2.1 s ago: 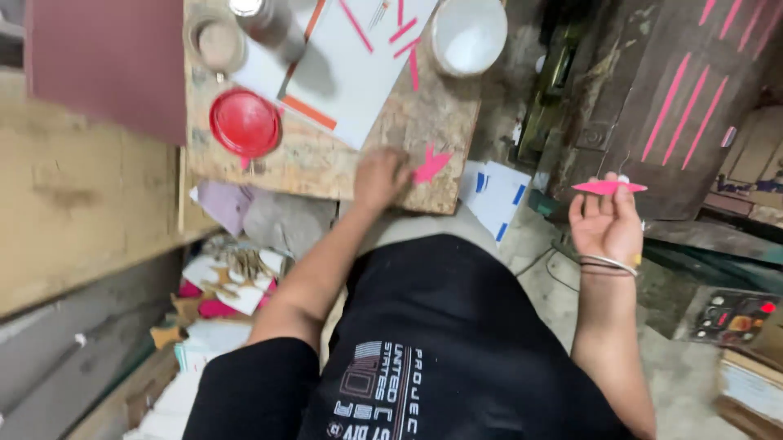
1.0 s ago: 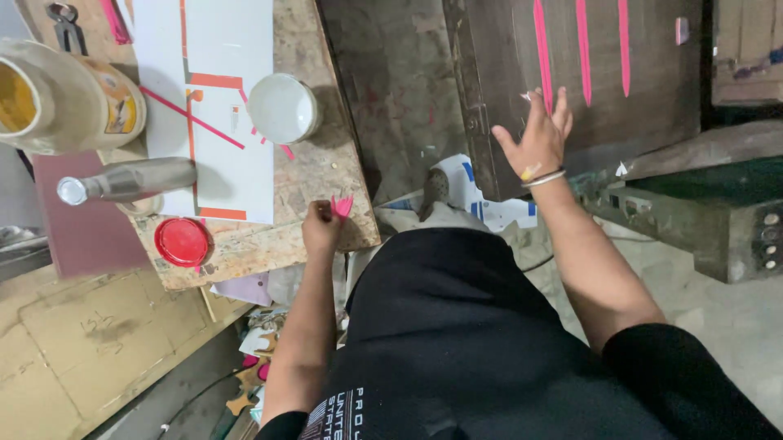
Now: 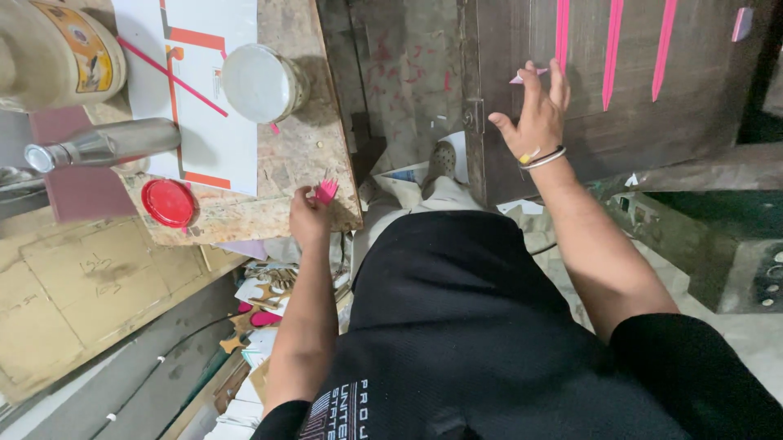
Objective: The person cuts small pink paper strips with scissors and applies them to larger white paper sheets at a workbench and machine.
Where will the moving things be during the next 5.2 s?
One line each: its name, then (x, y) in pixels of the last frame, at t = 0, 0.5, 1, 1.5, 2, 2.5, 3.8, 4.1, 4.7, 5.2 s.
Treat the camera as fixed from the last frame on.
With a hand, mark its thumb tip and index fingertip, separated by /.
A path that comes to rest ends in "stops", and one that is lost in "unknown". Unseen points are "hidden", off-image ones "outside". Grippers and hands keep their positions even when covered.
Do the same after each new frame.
pink diamond-shaped paper piece: (531, 75) (514, 82) (525, 61) stops
pointed pink paper strip: hidden hidden hidden (307, 189) (285, 195) (268, 209) hidden hidden (243, 162) (247, 155)
pointed pink paper strip: hidden hidden hidden hidden hidden (307, 215) (366, 196) (360, 192) (296, 174) (289, 156)
left hand: (312, 200)/(308, 189) (314, 201)/(308, 191) (316, 200)/(307, 189) (311, 198)/(303, 187) (309, 195)/(308, 187) (310, 207)/(310, 194) (291, 171)/(288, 168) (306, 172)/(303, 168) (270, 164)/(266, 160) (277, 154)/(276, 148)
right hand: (488, 116)/(524, 70) (485, 117)/(522, 67) (546, 107)/(575, 69) (529, 159)/(578, 126) (626, 187)/(623, 181) (322, 208)/(323, 177) (388, 184)/(399, 152) (380, 185)/(388, 151) (305, 165)/(315, 134) (294, 137)/(302, 135)

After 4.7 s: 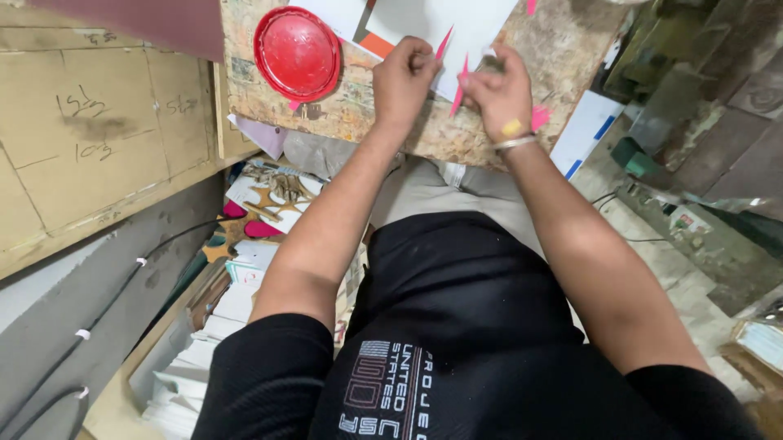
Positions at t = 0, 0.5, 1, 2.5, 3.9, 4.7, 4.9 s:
pointed pink paper strip: (443, 44) (451, 37) hidden (362, 38) stops
pointed pink paper strip: (459, 88) (459, 62) (456, 58) (364, 39) stops
left hand: (436, 61)/(430, 54) (448, 52)/(448, 45) (451, 53)/(449, 47) (373, 132)/(368, 107) (390, 76)/(383, 49) stops
right hand: (466, 81)/(493, 49) (463, 40)/(478, 43) (465, 35)/(478, 44) (438, 9)/(472, 0) (406, 74)/(389, 21) (391, 74)/(386, 20) (391, 67)/(388, 15)

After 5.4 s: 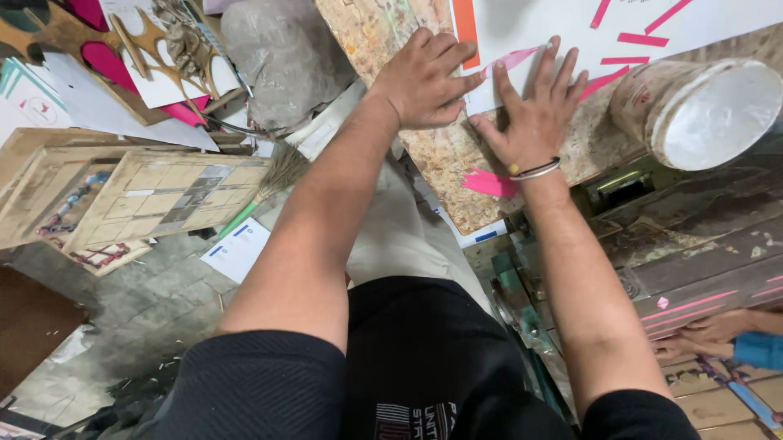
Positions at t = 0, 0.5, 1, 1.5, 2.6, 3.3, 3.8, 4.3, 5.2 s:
pointed pink paper strip: (509, 60) (503, 61) (620, 218) (735, 372) (656, 425) outside (714, 439) (715, 433) (726, 437)
pointed pink paper strip: (511, 62) (504, 65) (619, 221) (730, 375) (653, 426) outside (710, 439) (711, 434) (722, 438)
left hand: (457, 98)/(479, 70) (451, 109)/(485, 61) (454, 116)/(489, 52) (499, 101)/(539, 42) (485, 161)/(472, 148) (492, 170)/(481, 158) (493, 167)/(489, 156) (495, 168)/(492, 152) (494, 169)/(501, 149)
right hand: (480, 100)/(516, 45) (453, 121)/(479, 68) (569, 180)/(552, 93) (675, 393)/(662, 307) (601, 423)/(609, 365) (643, 439)/(650, 376) (656, 436)/(663, 375) (658, 432)/(664, 372) (668, 433)/(677, 372)

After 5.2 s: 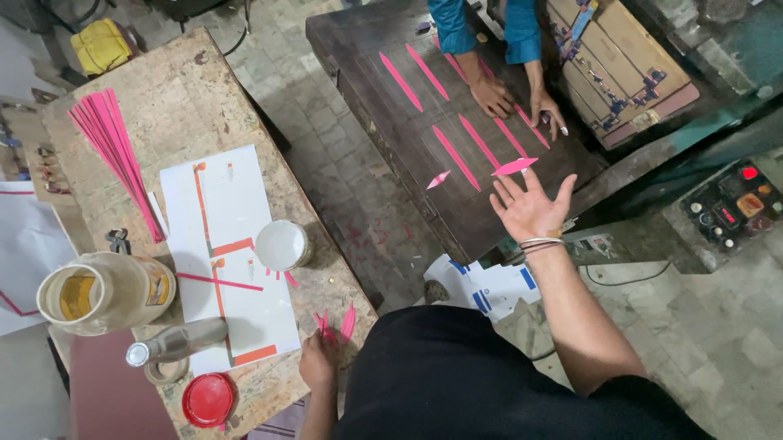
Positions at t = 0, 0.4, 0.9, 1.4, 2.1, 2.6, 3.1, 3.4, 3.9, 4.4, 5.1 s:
pointed pink paper strip: (514, 165) (516, 160) (509, 153) (505, 145) (495, 133) (487, 131) (480, 129) (479, 126) (477, 124) (465, 114) (396, 29)
pointed pink paper strip: (515, 169) (517, 163) (511, 157) (506, 149) (497, 136) (488, 135) (481, 133) (481, 130) (478, 126) (466, 116) (398, 30)
thin tapered pink paper strip: hidden hidden hidden (328, 368) (331, 385) (328, 388) (332, 389) (333, 385) (333, 383) (333, 376) (333, 355)
left hand: (325, 337)/(319, 328) (331, 342)/(325, 338) (329, 367)/(324, 357) (329, 376)/(322, 368) (327, 389)/(325, 385) (324, 392)/(320, 388) (330, 391)/(325, 387) (330, 390)/(326, 385) (332, 392)/(327, 382) (333, 387)/(329, 383) (335, 359)/(334, 352)
right hand: (578, 176)/(520, 159) (580, 172)/(523, 155) (575, 165)/(518, 151) (573, 153)/(513, 142) (559, 138)/(502, 128) (554, 138)/(495, 126) (548, 133)/(489, 124) (546, 130)/(489, 122) (543, 128)/(485, 119) (539, 123)/(479, 116) (436, 278)/(436, 257)

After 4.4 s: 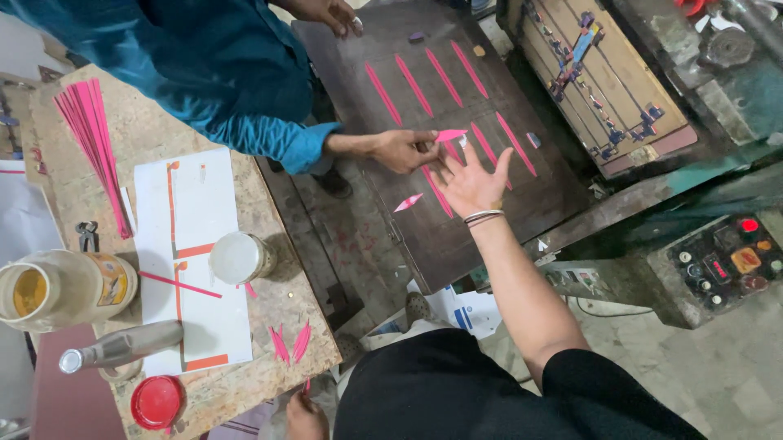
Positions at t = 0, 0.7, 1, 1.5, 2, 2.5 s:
pointed pink paper strip: (449, 134) (384, 49) hidden hidden hidden hidden
pointed pink paper strip: (450, 137) (386, 50) hidden hidden hidden hidden
thin tapered pink paper strip: (307, 385) (305, 365) (341, 342) (324, 342) (303, 306) (309, 289)
thin tapered pink paper strip: hidden hidden (346, 335) (353, 320) (336, 307) (324, 288)
left hand: (306, 396)/(302, 392) (307, 369)/(306, 362) (337, 350)/(336, 337) (326, 333)/(325, 327) (304, 319)/(303, 315) (313, 302)/(312, 299)
right hand: (515, 150)/(461, 138) (412, 294)/(415, 273) (356, 337)/(350, 319) (356, 312)/(355, 297) (334, 301)/(341, 284) (326, 287)/(333, 268)

